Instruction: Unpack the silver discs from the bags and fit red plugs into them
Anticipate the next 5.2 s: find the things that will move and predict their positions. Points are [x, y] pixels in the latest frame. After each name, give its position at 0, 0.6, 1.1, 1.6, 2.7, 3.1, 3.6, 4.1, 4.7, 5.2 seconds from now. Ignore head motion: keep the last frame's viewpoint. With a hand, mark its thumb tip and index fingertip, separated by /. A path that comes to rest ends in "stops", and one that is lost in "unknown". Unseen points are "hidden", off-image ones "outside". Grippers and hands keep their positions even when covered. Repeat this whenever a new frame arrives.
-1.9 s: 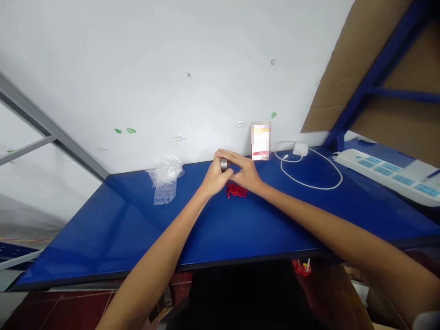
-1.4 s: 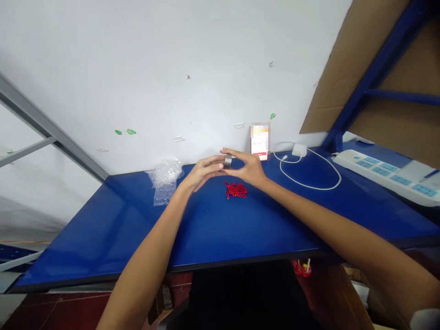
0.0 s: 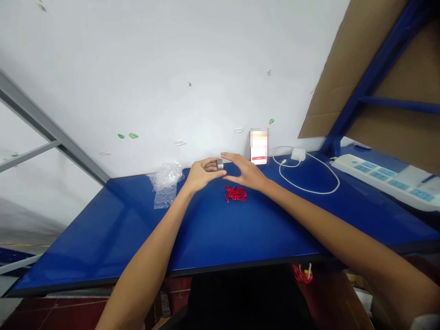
stack of silver discs: [220, 164] [221, 171] [223, 169] [230, 165] [226, 169] stops
silver disc: hidden hidden hidden hidden hidden hidden [228, 160] [218, 174] [213, 185] [213, 184]
left hand: [226, 174]/[222, 160] [226, 181]/[225, 168] [229, 177]/[226, 170] [226, 175]/[230, 170] [222, 177]/[222, 166] [214, 179]/[216, 173] [217, 175]/[218, 172] [214, 172]/[214, 177] [209, 178]/[207, 183] [215, 192]/[215, 180]
right hand: [226, 177]/[220, 155] [226, 182]/[219, 165] [225, 180]/[221, 162] [241, 167]/[232, 159] [237, 171]/[227, 166] [233, 170]/[228, 171] [233, 161]/[230, 162] [225, 176]/[217, 178] [236, 172]/[226, 176] [236, 172]/[229, 177]

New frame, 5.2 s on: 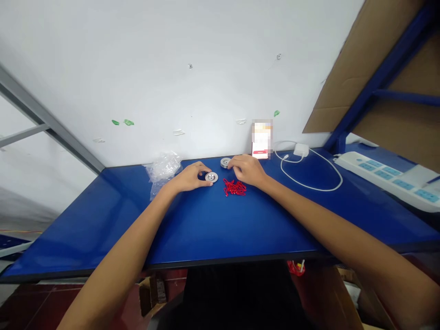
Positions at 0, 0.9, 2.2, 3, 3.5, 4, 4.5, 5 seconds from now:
silver disc: [211, 177] [212, 177] [222, 168] [227, 173] [234, 168] [233, 167] [229, 165] [229, 167]
left hand: [214, 185]/[214, 173] [212, 184]/[216, 174] [224, 177]/[223, 163] [228, 175]/[227, 170] [223, 182]/[228, 178] [218, 174]/[217, 175] [218, 170]/[216, 168] [218, 170]/[217, 169]
right hand: [236, 166]/[228, 170] [238, 163]/[230, 168] [226, 171]/[222, 164] [226, 171]/[229, 173] [234, 163]/[237, 168] [235, 165]/[237, 168] stops

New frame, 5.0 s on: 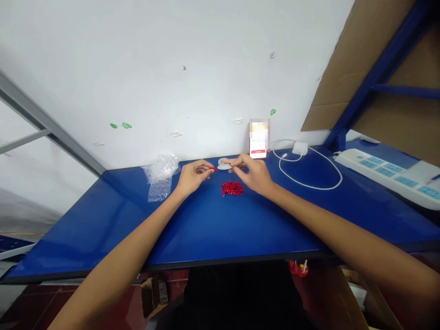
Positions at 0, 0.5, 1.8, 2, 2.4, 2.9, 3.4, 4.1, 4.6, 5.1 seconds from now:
small red plug: [214, 169] [217, 166] [222, 171] [224, 175] [216, 171] [215, 170] [216, 169] [218, 168] hidden hidden
left hand: [215, 170]/[214, 169] [215, 166]/[212, 167] [224, 174]/[223, 168] [225, 177]/[225, 174] [219, 172]/[222, 171] [218, 171]/[219, 172] [218, 169]/[218, 172] [217, 169]/[216, 170] [220, 169]/[219, 172] [224, 170]/[221, 173]
right hand: [232, 167]/[234, 168] [228, 168]/[229, 161] [227, 169]/[226, 166] [226, 169]/[226, 166] [224, 171]/[223, 168] [221, 175]/[219, 167] [221, 173]/[219, 166] [221, 173]/[218, 165] [220, 176]/[218, 166] [224, 171]/[222, 169]

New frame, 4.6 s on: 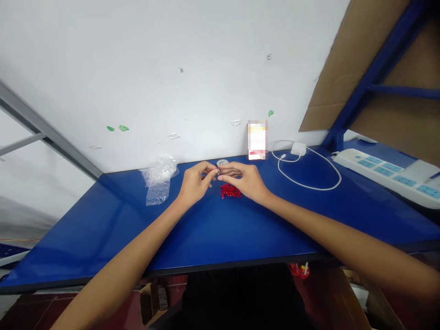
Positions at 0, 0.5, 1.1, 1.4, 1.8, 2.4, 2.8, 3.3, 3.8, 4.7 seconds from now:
silver disc: [219, 171] [221, 172] [223, 174] [221, 171] [221, 173] [216, 171] [207, 173] [207, 173] hidden hidden
small red plug: hidden hidden [222, 174] [220, 172] [220, 174] [216, 171] [208, 174] [208, 177] [209, 180] hidden
left hand: [218, 171]/[217, 174] [223, 172]/[219, 175] [228, 179]/[223, 174] [227, 181]/[217, 165] [225, 183]/[224, 165] [221, 180]/[217, 161] [210, 180]/[210, 167] [215, 178]/[209, 171] [211, 171]/[207, 182] [223, 180]/[223, 179]
right hand: [218, 179]/[217, 168] [222, 174]/[220, 171] [227, 175]/[227, 173] [224, 175]/[225, 173] [226, 175]/[227, 173] [230, 166]/[231, 164] [229, 180]/[224, 178] [230, 185]/[226, 186] [229, 176]/[228, 179] [223, 177]/[223, 182]

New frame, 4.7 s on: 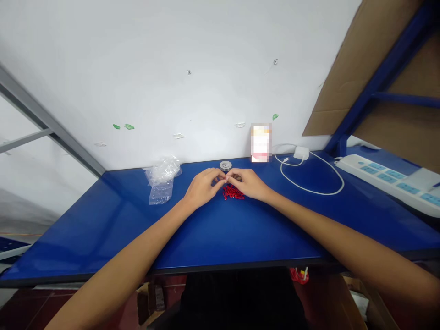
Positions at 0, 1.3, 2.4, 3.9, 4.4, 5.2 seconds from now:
silver disc: hidden [233, 156] [223, 173] [223, 176] [222, 178] [222, 180]
small red plug: [226, 179] [225, 179] [216, 172] [219, 174] [221, 176] [222, 179]
left hand: [226, 181]/[226, 180] [224, 180]/[224, 180] [217, 174]/[214, 172] [220, 175]/[222, 173] [221, 177]/[225, 179] [223, 180]/[225, 185]
right hand: [226, 178]/[226, 183] [239, 158]/[232, 156] [232, 174]/[225, 175] [230, 176]/[223, 176] [230, 178]/[223, 178] [230, 180]/[223, 181]

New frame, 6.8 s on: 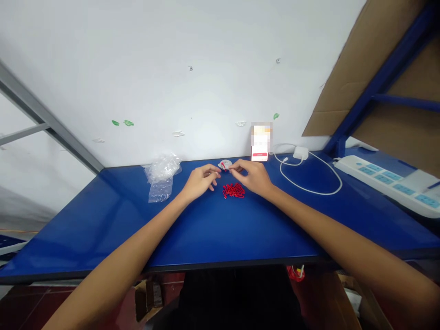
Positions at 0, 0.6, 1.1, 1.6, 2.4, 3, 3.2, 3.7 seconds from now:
silver disc: [224, 166] [223, 170] [222, 171] [199, 167] [195, 170] [205, 173] stops
small red plug: [223, 166] [224, 172] [223, 172] [199, 167] hidden hidden hidden hidden
left hand: [218, 173]/[222, 173] [228, 177]/[224, 183] [220, 167]/[224, 176] [197, 165]/[198, 172] [198, 172]/[199, 171] [210, 172]/[213, 171] [210, 172]/[213, 172] [217, 173]/[219, 172]
right hand: [232, 170]/[229, 170] [230, 174]/[231, 177] [230, 176]/[229, 178] [231, 174]/[224, 170] [231, 184]/[227, 184] [228, 186]/[227, 184] [233, 187]/[230, 185] [234, 179]/[231, 180]

